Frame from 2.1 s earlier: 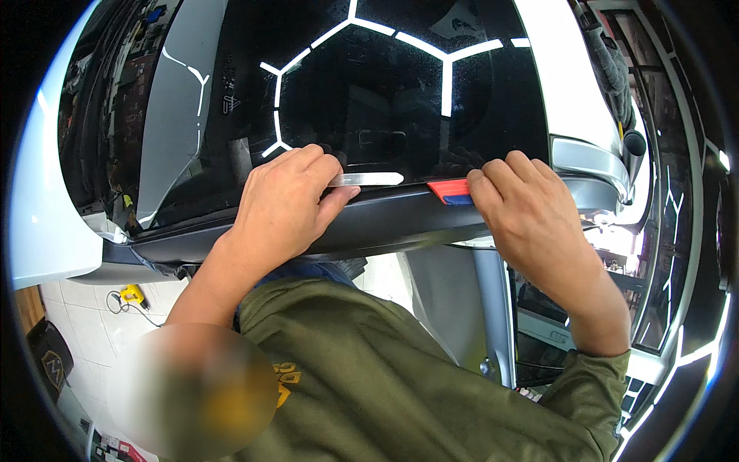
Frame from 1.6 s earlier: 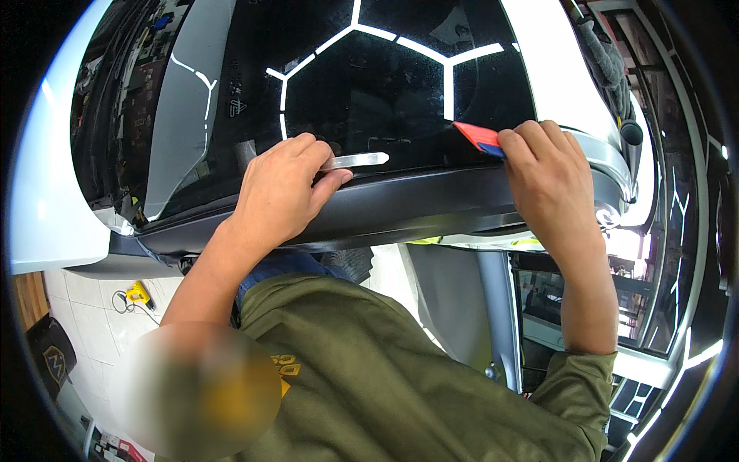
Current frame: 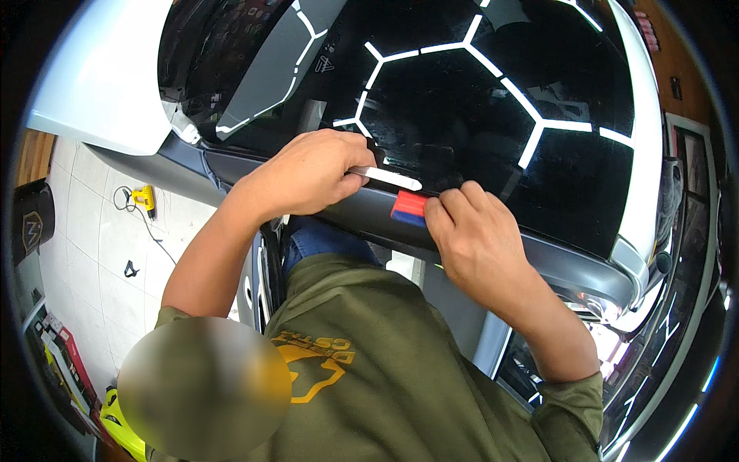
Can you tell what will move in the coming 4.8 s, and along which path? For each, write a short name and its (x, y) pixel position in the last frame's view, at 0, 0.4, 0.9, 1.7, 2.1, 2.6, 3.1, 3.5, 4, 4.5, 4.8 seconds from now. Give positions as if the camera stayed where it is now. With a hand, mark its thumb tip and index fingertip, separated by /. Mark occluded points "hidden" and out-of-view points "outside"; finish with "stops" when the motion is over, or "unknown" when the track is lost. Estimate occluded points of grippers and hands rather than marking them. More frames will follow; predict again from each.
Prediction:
red squeegee with blue edge: (411, 208) (375, 201) (313, 188) (239, 167) (219, 162) (203, 158) (201, 158) (193, 155) (218, 162) (301, 135) (362, 141)
silver utility knife: (381, 176) (365, 168) (314, 163) (247, 151) (227, 141) (216, 138) (214, 135) (220, 121) (228, 145) (225, 151) (222, 144)
left hand: (358, 178)/(362, 171) (339, 176)/(345, 165) (286, 169)/(292, 162) (231, 157)/(235, 152) (212, 152)/(215, 146) (205, 149)/(208, 145) (210, 144)/(212, 137) (212, 136)/(212, 135) (220, 159)/(228, 147) (218, 165)/(224, 150) (222, 158)/(225, 148)
right hand: (440, 233)/(441, 213) (413, 226)/(412, 204) (353, 211)/(354, 189) (286, 191)/(283, 170) (264, 184)/(261, 165) (235, 178)/(236, 162) (243, 169)/(246, 162) (236, 168)/(238, 159) (269, 176)/(270, 163) (366, 154)/(370, 153) (420, 175)/(428, 166)

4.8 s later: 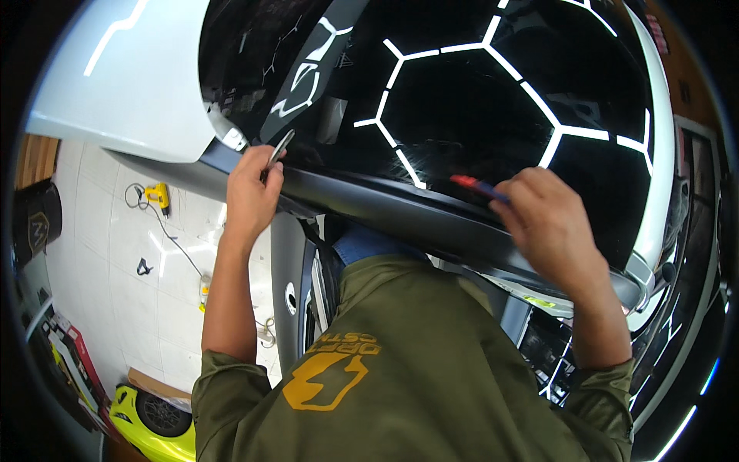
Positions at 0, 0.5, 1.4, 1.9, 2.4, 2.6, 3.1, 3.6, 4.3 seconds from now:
red squeegee with blue edge: (478, 187) (455, 211) (665, 258) (580, 230) (662, 222) (659, 234) (658, 240) stops
silver utility knife: (278, 151) (336, 180) (360, 152) (488, 193) (417, 225) (402, 248) (418, 248) (334, 164) (295, 155)
left hand: (278, 166)/(281, 155) (332, 189)/(338, 179) (367, 166)/(367, 156) (489, 203)/(491, 194) (426, 217)/(426, 200) (397, 242)/(401, 230) (394, 251)/(393, 243) (259, 146)/(258, 135) (260, 166)/(269, 149)
right hand: (497, 207)/(505, 199) (487, 233)/(488, 223) (661, 262)/(665, 258) (598, 239)/(597, 233) (670, 211)/(672, 205) (669, 228)/(674, 224) (448, 275)/(445, 253) (352, 176)/(364, 171) (320, 165)/(322, 160)

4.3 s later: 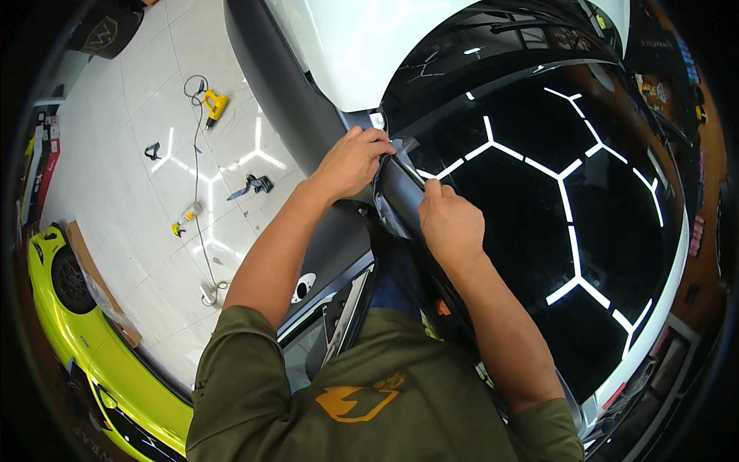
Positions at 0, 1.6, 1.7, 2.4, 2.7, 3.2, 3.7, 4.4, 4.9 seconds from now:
silver utility knife: (416, 178) (406, 175) (405, 175) (417, 185) (422, 193) (434, 209) (444, 219) (455, 232) (470, 252)
left hand: (372, 160)/(389, 153) (375, 163)/(389, 156) (375, 163)/(389, 157) (374, 161)/(390, 154) (373, 160)/(389, 152) (391, 178)/(407, 168) (394, 185)/(410, 175) (431, 191)/(434, 186) (453, 226)/(459, 221)
right hand: (429, 201)/(435, 199) (415, 204)/(419, 180) (415, 202)/(418, 180) (428, 217)/(431, 192) (434, 228)/(433, 197) (445, 245)/(445, 212) (454, 254)/(455, 223) (465, 268)/(467, 237) (480, 293)/(482, 260)

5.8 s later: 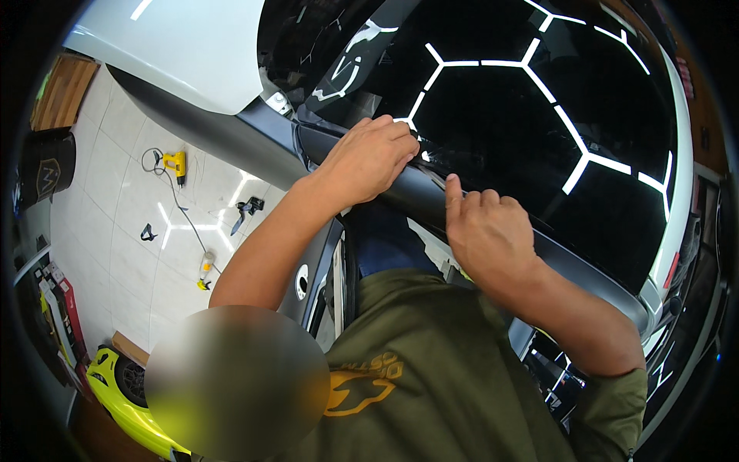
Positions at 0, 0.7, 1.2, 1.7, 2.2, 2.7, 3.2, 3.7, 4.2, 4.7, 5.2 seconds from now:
silver utility knife: (440, 182) (483, 206) (507, 215) (508, 216) (504, 215) (521, 221) (539, 227) (600, 289) (603, 288) (518, 233) (522, 222)
left hand: (408, 157)/(410, 151) (410, 161)/(414, 153) (455, 178)/(461, 172) (470, 185)/(473, 180) (468, 185)/(472, 180) (461, 180)/(465, 176) (476, 191)/(475, 185) (517, 218)/(530, 210) (516, 221)/(521, 218) (497, 195)/(499, 189) (501, 194)/(504, 189)
right hand: (466, 217)/(453, 180) (511, 247)/(499, 207) (533, 257)/(526, 218) (532, 260)/(528, 221) (530, 256)/(524, 218) (511, 250)/(509, 215) (550, 247)/(557, 243) (600, 303)/(602, 293) (600, 314)/(610, 295) (524, 269)/(527, 243) (532, 247)/(529, 245)

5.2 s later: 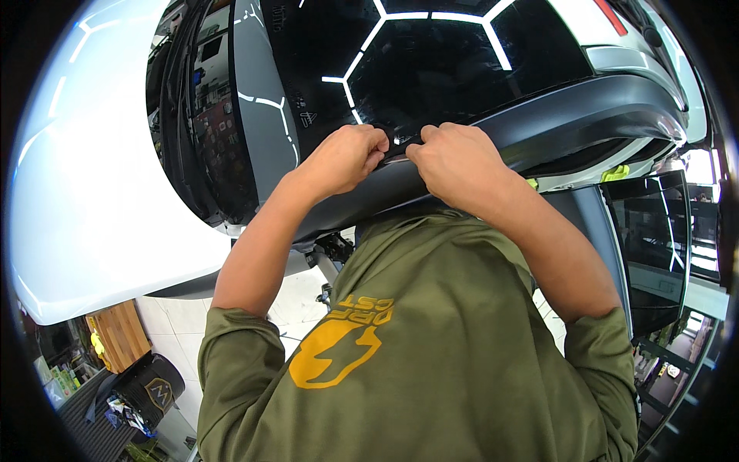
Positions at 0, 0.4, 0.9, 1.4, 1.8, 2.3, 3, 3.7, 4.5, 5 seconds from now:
silver utility knife: (398, 158) (397, 160) (484, 136) (442, 143) (391, 171) (386, 168) (391, 162) (360, 165) (335, 190) (333, 191)
left hand: (376, 156)/(376, 149) (377, 157)/(378, 150) (380, 165)/(373, 160) (371, 160)/(366, 153) (354, 179)/(348, 172) (354, 175)/(348, 171) (357, 174)/(349, 171) (352, 266)/(341, 280) (367, 274)/(347, 282) (368, 275)/(349, 281)
right hand: (424, 163)/(428, 162) (420, 165)/(423, 163) (511, 152)/(505, 153) (482, 166)/(470, 144) (435, 180)/(413, 162) (425, 173)/(408, 156) (435, 172)/(410, 153) (405, 156)/(375, 148) (374, 181)/(342, 179) (372, 182)/(338, 181)

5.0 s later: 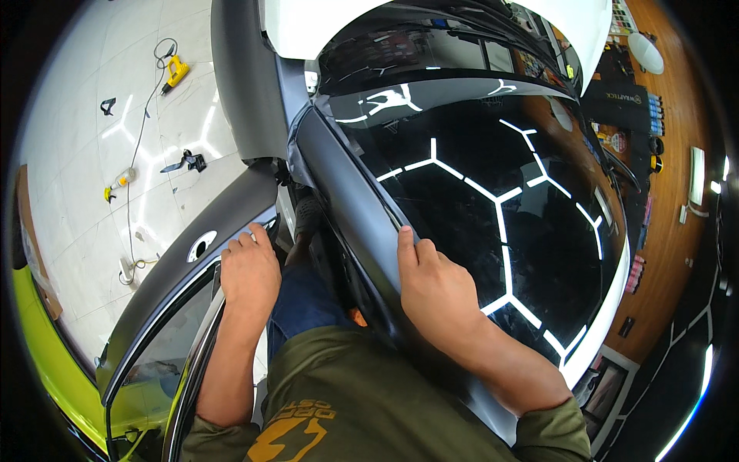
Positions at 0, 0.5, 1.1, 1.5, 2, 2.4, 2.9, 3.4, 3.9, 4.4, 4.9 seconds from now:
silver utility knife: (394, 221) (391, 215) (401, 229) (412, 244) (411, 245) (418, 253) (423, 259) (505, 284) (501, 274) (505, 267) (458, 290)
left hand: (262, 251)/(249, 228) (265, 253)/(249, 227) (266, 252)/(249, 227) (265, 252)/(246, 224) (263, 252)/(245, 226) (264, 251)/(246, 225) (263, 251)/(245, 224) (313, 223)/(318, 200) (399, 272)/(415, 273) (377, 205)/(392, 200) (358, 194)/(385, 187)
right hand: (412, 270)/(410, 230) (402, 261)/(400, 229) (416, 281)/(412, 244) (428, 298)/(423, 258) (432, 300)/(427, 257) (439, 305)/(432, 263) (445, 307)/(440, 265) (502, 317)/(510, 290) (506, 310)/(506, 286) (506, 301)/(508, 281) (466, 321)/(469, 297)

